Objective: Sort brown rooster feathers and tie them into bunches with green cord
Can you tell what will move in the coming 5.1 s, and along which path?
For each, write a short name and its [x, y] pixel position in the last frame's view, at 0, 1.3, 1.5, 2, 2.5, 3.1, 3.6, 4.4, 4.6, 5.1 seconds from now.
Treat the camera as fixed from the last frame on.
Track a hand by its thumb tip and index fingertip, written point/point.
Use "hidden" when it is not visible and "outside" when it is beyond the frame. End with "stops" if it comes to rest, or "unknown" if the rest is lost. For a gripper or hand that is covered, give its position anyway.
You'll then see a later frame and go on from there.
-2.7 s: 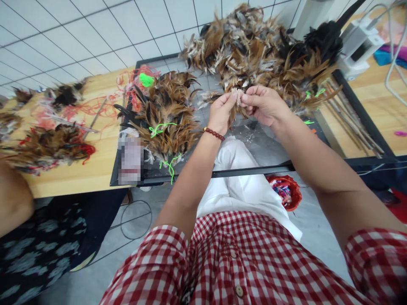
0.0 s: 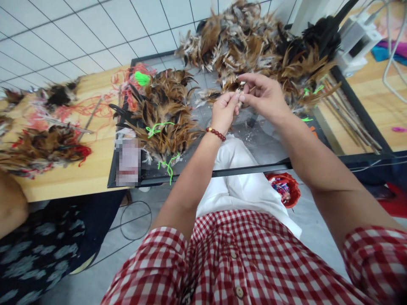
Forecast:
small bunch of brown feathers: [238, 102] [240, 102] [239, 105] [241, 107] [243, 105] [227, 97] [203, 97] [195, 98] [196, 98] [213, 99]
left hand: [239, 86]/[239, 98] [243, 88]/[241, 102] [244, 89]/[245, 101] [245, 89]/[245, 100] [247, 84]/[246, 90] [230, 82]/[231, 93] [197, 80]/[205, 88] [186, 85]/[197, 87] [189, 83]/[200, 86] [208, 81]/[215, 87]
right hand: [233, 97]/[238, 85] [243, 90]/[240, 84] [243, 94]/[240, 90] [243, 93]/[244, 92] [238, 88]/[244, 93] [251, 75]/[255, 83] [232, 108]/[226, 107] [239, 87]/[242, 87] [231, 99]/[223, 102] [232, 88]/[237, 98]

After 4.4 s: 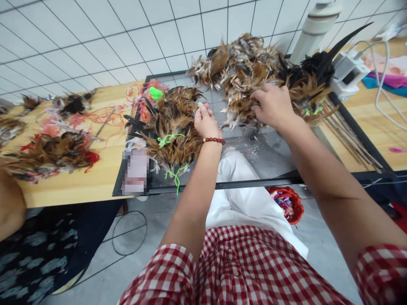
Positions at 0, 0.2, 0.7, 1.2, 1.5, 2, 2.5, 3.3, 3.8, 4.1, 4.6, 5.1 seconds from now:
small bunch of brown feathers: [205, 112] [205, 112] [221, 113] [232, 116] [231, 117] [235, 121] [234, 116] [242, 125] [242, 126] [247, 127] [203, 116] [213, 118]
brown feather with pale base: hidden hidden [242, 107] [243, 109] [242, 110] [242, 114] [258, 109] [248, 121] hidden hidden hidden hidden
left hand: [197, 100]/[207, 102] [200, 99]/[209, 101] [218, 98]/[224, 103] [236, 101]/[238, 106] [234, 100]/[236, 106] [239, 103]/[239, 107] [239, 105]/[241, 108] [248, 106]/[247, 113] [250, 108]/[248, 117] [257, 110]/[252, 123] [195, 105]/[201, 105] [204, 106]/[210, 108]
right hand: [246, 104]/[249, 104] [238, 115]/[231, 117] [240, 105]/[243, 113] [241, 103]/[247, 114] [241, 104]/[246, 114] [236, 111]/[243, 113] [256, 89]/[261, 99] [242, 106]/[245, 109] [248, 103]/[247, 108] [246, 106]/[250, 114] [232, 126]/[222, 118] [242, 106]/[240, 101]

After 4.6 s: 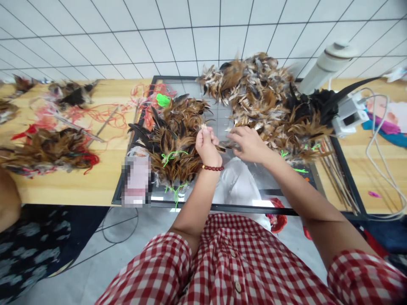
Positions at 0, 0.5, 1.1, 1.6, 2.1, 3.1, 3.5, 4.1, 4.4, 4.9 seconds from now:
small bunch of brown feathers: [210, 138] [218, 139] [232, 140] [233, 136] [239, 140] [247, 134] [236, 131] [237, 139] [233, 127] [214, 132]
brown feather with pale base: hidden [250, 132] [242, 136] [246, 132] hidden hidden hidden hidden hidden hidden
brown feather with pale base: hidden hidden hidden hidden hidden [272, 129] [268, 132] [268, 119] [245, 123] [235, 125]
left hand: [203, 126]/[210, 130] [212, 126]/[217, 131] [236, 127]/[236, 135] [233, 124]/[234, 131] [244, 128]/[245, 133] [252, 125]/[255, 125] [239, 120]/[239, 123] [239, 134]/[242, 139] [236, 121]/[235, 115] [216, 124]/[218, 124]
right hand: [235, 148]/[227, 137] [247, 131]/[246, 125] [238, 131]/[243, 127] [244, 133]/[253, 129] [240, 137]/[250, 137] [280, 113]/[281, 121] [276, 118]/[278, 125] [281, 109]/[285, 116] [250, 115]/[256, 118] [250, 104]/[256, 108]

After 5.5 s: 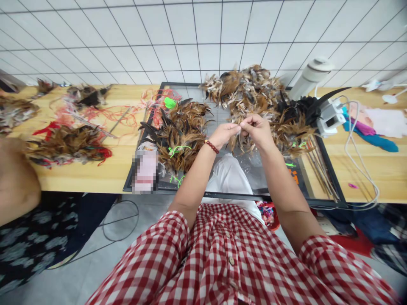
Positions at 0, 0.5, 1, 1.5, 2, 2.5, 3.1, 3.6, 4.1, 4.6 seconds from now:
small bunch of brown feathers: [235, 137] [236, 142] [237, 142] [231, 133] [231, 134] [232, 135] [249, 150] [253, 146] [253, 146] [247, 144]
length of green cord: [290, 165] [290, 165] [290, 165] [274, 152] [277, 161] [268, 156] [263, 156] [258, 155] [257, 154] [249, 149]
left hand: [247, 126]/[241, 133] [249, 132]/[239, 142] [250, 132]/[243, 139] [238, 123]/[235, 130] [237, 122]/[235, 131] [237, 125]/[237, 132] [253, 146]/[253, 152] [256, 142]/[255, 148] [258, 141]/[256, 146] [254, 136]/[254, 141]
right hand: [234, 122]/[243, 125] [238, 129]/[243, 133] [240, 128]/[242, 134] [274, 160]/[275, 159] [283, 168]/[285, 171] [267, 159]/[268, 161] [262, 149]/[267, 144] [254, 146]/[259, 145] [255, 144]/[260, 145] [249, 152]/[251, 147]

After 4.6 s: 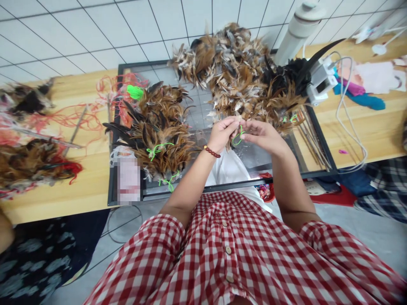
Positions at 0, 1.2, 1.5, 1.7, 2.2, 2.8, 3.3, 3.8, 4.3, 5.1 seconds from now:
small bunch of brown feathers: [235, 129] [240, 133] [246, 136] [246, 136] [229, 124] [231, 126] [230, 123] [236, 127] [239, 136] [235, 132]
length of green cord: [238, 138] [242, 144] [247, 142] [254, 129] [241, 137] [241, 139] stops
left hand: [242, 119]/[243, 124] [249, 128]/[246, 134] [250, 134]/[248, 141] [249, 134]/[248, 140] [231, 112]/[234, 119] [237, 120]/[235, 129] [233, 119]/[235, 126] [244, 123]/[240, 133] [249, 136]/[238, 143] [238, 131]/[236, 136]
right hand: [239, 138]/[240, 132] [246, 128]/[248, 132] [256, 128]/[254, 128] [287, 99]/[282, 105] [258, 117]/[256, 120] [234, 123]/[230, 113] [238, 118]/[236, 116] [235, 115]/[237, 121] [235, 127]/[237, 132] [232, 122]/[234, 127]

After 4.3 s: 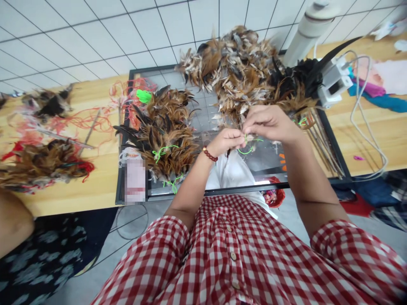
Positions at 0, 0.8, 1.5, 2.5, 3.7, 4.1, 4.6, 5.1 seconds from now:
small bunch of brown feathers: [243, 140] [239, 135] [234, 127] [239, 135] [235, 129] stops
length of green cord: [248, 147] [246, 146] [242, 141] stops
left hand: [253, 140]/[242, 147] [243, 135]/[241, 139] [234, 115]/[236, 121] [242, 127]/[238, 138] [238, 124]/[238, 128] [240, 125]/[238, 127] [240, 122]/[237, 123] [240, 121]/[241, 125]
right hand: [239, 131]/[242, 136] [236, 125]/[239, 130] [240, 127]/[243, 130] [247, 120]/[243, 121] [241, 123]/[241, 126] [237, 128]/[237, 124] [240, 129]/[240, 131] [242, 123]/[240, 123]

